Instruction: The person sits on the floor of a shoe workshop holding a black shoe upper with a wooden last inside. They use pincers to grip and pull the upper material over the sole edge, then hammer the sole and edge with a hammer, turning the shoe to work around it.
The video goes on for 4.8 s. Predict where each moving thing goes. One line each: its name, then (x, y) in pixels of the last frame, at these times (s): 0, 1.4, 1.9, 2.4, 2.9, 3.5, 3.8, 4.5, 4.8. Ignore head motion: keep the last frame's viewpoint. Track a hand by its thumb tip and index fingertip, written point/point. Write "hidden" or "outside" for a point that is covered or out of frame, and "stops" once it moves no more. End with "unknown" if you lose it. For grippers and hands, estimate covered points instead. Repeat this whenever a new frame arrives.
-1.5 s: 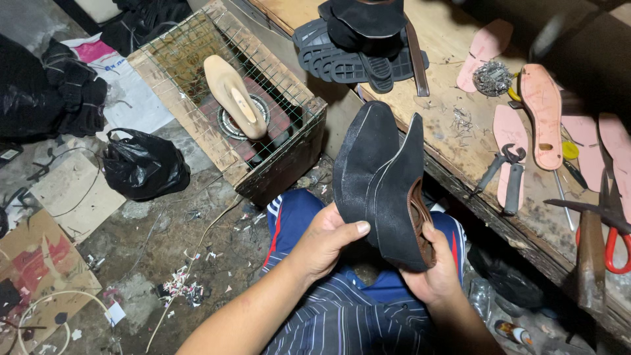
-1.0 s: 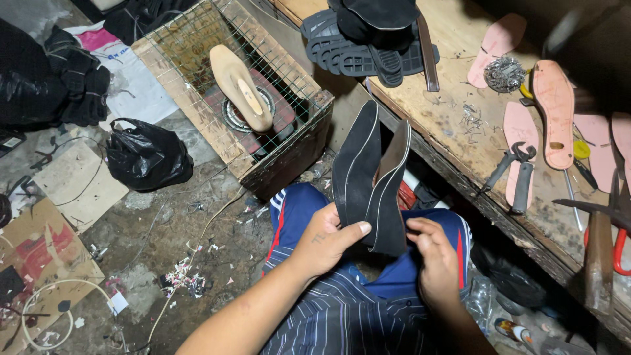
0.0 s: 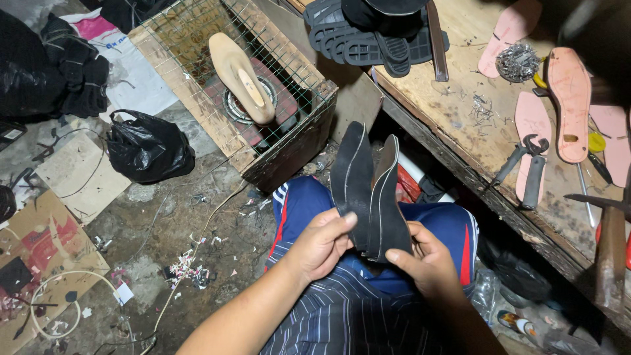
black shoe upper: (352, 177) (317, 173) (367, 192) (154, 162) (229, 97) (226, 96) (221, 89) (256, 70) (223, 95)
stack of black shoe uppers: (386, 202) (465, 39) stops
left hand: (351, 216)/(368, 211) (256, 167)/(280, 183) (315, 237)/(306, 206) (160, 179)/(157, 187) (227, 121)/(230, 118) (227, 122)/(219, 121) (223, 113)/(222, 112) (231, 93)/(234, 94) (224, 112)/(227, 110)
right hand: (389, 254)/(389, 231) (398, 140)/(396, 121) (394, 195)/(395, 178) (421, 221)/(430, 210) (414, 212)/(426, 202) (413, 210)/(426, 200) (412, 208)/(424, 199) stops

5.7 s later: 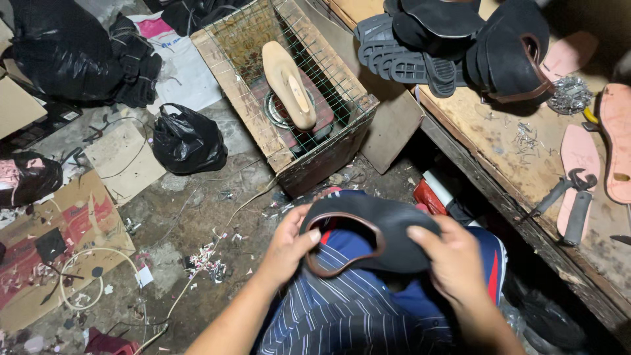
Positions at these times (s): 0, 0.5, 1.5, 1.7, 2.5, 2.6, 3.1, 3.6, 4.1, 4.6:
black shoe upper: (380, 232) (524, 281) (614, 319) (549, 288) (463, 254) (454, 256) (443, 255) stops
wooden shoe last: (289, 85) (284, 76) (415, 246) (433, 251) (397, 233) (395, 233) (395, 239) (407, 243) stops
left hand: (316, 235)/(319, 210) (317, 96)/(286, 90) (391, 244)/(411, 226) (405, 224)/(415, 196) (370, 212)/(364, 192) (363, 208)/(353, 191) (370, 215)/(358, 205) (378, 220)/(379, 216) (375, 228)/(377, 219) (371, 219)/(376, 218)
right hand: (416, 231)/(413, 218) (564, 306)/(555, 296) outside outside/(604, 282) (521, 275)/(516, 271) (509, 274)/(504, 271) (482, 273)/(484, 273) (495, 278)/(497, 276) (493, 278)/(493, 276) (490, 276)/(492, 275)

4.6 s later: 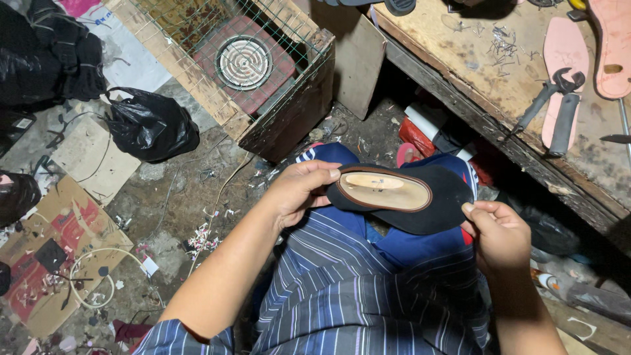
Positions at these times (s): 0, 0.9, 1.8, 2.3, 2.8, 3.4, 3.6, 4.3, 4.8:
black shoe upper: (419, 197) (429, 190) (338, 158) (339, 165) (343, 167) (347, 169) (348, 169) (350, 169) (334, 134)
wooden shoe last: (385, 190) (404, 245) (341, 160) (331, 162) (342, 165) (346, 170) (347, 170) (331, 164) (344, 167)
left hand: (333, 173)/(341, 170) (404, 188)/(415, 184) (308, 99)/(317, 106) (307, 111)/(322, 115) (306, 116)/(316, 120) (315, 117)/(329, 122) (314, 120)/(328, 124) (307, 121)/(327, 122) (341, 136)/(321, 127)
right hand: (472, 206)/(474, 205) (480, 131)/(474, 127) (404, 199)/(379, 202) (386, 221)/(383, 219) (377, 224)/(393, 191) (376, 228)/(385, 201) (378, 225)/(387, 198) (390, 214)/(386, 209) (381, 199)/(385, 158)

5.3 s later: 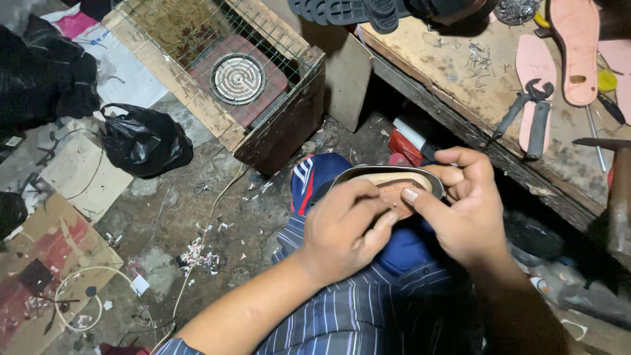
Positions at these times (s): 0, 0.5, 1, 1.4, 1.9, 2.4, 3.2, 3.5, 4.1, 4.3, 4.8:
black shoe upper: (380, 177) (405, 217) (412, 209) (405, 182) (361, 150) (404, 198) (379, 166) (351, 135) (317, 150) (306, 159) (313, 147)
wooden shoe last: (392, 190) (397, 227) (407, 216) (397, 188) (361, 150) (351, 170) (376, 170) (348, 155) (334, 166) (321, 173) (322, 172)
grey-handled pincers: (529, 110) (529, 110) (529, 110) (533, 101) outside (447, 231) (405, 183) (366, 156) (331, 180) (319, 189) (363, 210)
left hand: (403, 214)/(394, 192) (410, 207)/(406, 177) (421, 196)/(434, 176) (405, 166)/(418, 145) (363, 144)/(365, 107) (410, 205)/(424, 177) (380, 182)/(387, 137) (338, 143)/(350, 119) (305, 171)/(318, 141) (302, 159)/(305, 144) (299, 145)/(300, 120)
right hand: (412, 191)/(439, 152) (427, 180)/(417, 178) (437, 160)/(433, 159) (535, 107)/(569, 99) (583, 111)/(600, 103) (441, 262)/(442, 250) (397, 198)/(412, 181) (356, 170)/(376, 158) (339, 203)/(349, 185) (331, 214)/(336, 189) (372, 228)/(369, 204)

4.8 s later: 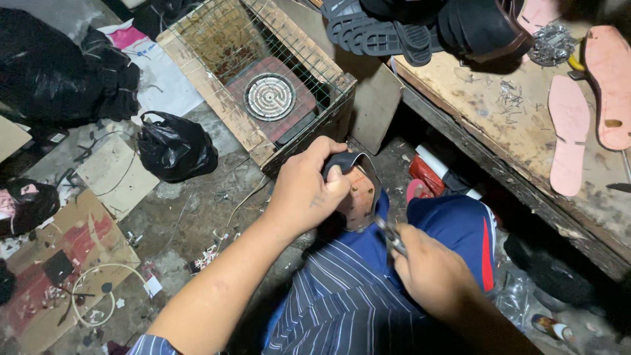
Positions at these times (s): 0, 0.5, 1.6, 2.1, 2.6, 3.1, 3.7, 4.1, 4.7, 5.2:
black shoe upper: (350, 173) (414, 200) (438, 256) (445, 256) (456, 242) (436, 221) (435, 225) (435, 227) (439, 242) (427, 224)
wooden shoe last: (357, 197) (406, 222) (432, 260) (437, 261) (443, 236) (422, 269) (419, 271) (421, 275) (436, 280) (425, 232)
grey-handled pincers: (390, 237) (460, 311) (460, 311) (460, 311) (460, 311) (460, 311) (460, 311) (460, 311) (460, 311) (499, 292)
wooden-handled hammer: (622, 188) (622, 188) (601, 276) outside outside stops
left hand: (337, 170)/(340, 146) (400, 193)/(410, 159) (465, 234)/(485, 226) (467, 244)/(475, 233) (450, 190)/(477, 185) (417, 219)/(426, 209) (406, 208)/(411, 210) (410, 212)/(419, 215) (453, 216)/(464, 214) (457, 254)/(465, 215)
right hand: (398, 255)/(396, 230) (571, 282)/(600, 266) (540, 294)/(549, 299) (612, 242)/outside (476, 280)/(459, 251) (460, 252)/(454, 254) (470, 238)/(472, 234) (465, 231)/(456, 224) (472, 241)/(464, 226) (485, 289)/(481, 285)

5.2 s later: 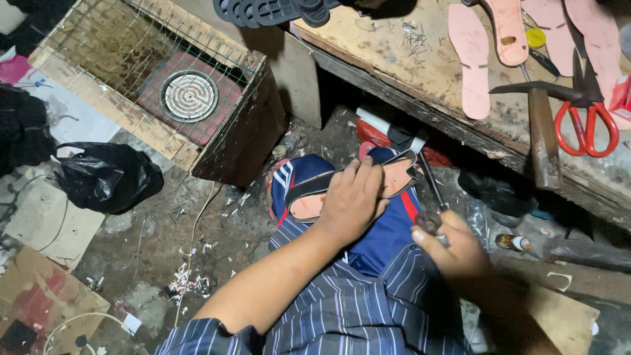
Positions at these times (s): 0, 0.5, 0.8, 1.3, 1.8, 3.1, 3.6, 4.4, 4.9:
black shoe upper: (350, 184) (338, 207) (338, 211) (373, 172) (374, 175) (387, 134) (359, 170) (358, 193) (333, 157)
wooden shoe last: (350, 192) (323, 190) (325, 192) (334, 190) (334, 188) (387, 154) (370, 196) (383, 169) (334, 170)
grey-handled pincers: (432, 229) (403, 210) (400, 212) (391, 185) (386, 194) (454, 215) (418, 230) (422, 241) (361, 174)
left hand: (386, 205)/(381, 165) (375, 214)/(378, 185) (375, 218)/(380, 192) (368, 181)/(368, 164) (375, 186)/(373, 166) (386, 154)/(390, 102) (375, 193)/(381, 167) (369, 221)/(375, 194) (323, 159)/(318, 142)
right hand: (418, 231)/(417, 227) (397, 224)/(410, 206) (397, 230)/(411, 214) (384, 193)/(396, 183) (389, 210)/(401, 200) (441, 223)/(427, 193) (423, 231)/(378, 222) (428, 246)/(394, 240) (350, 183)/(367, 165)

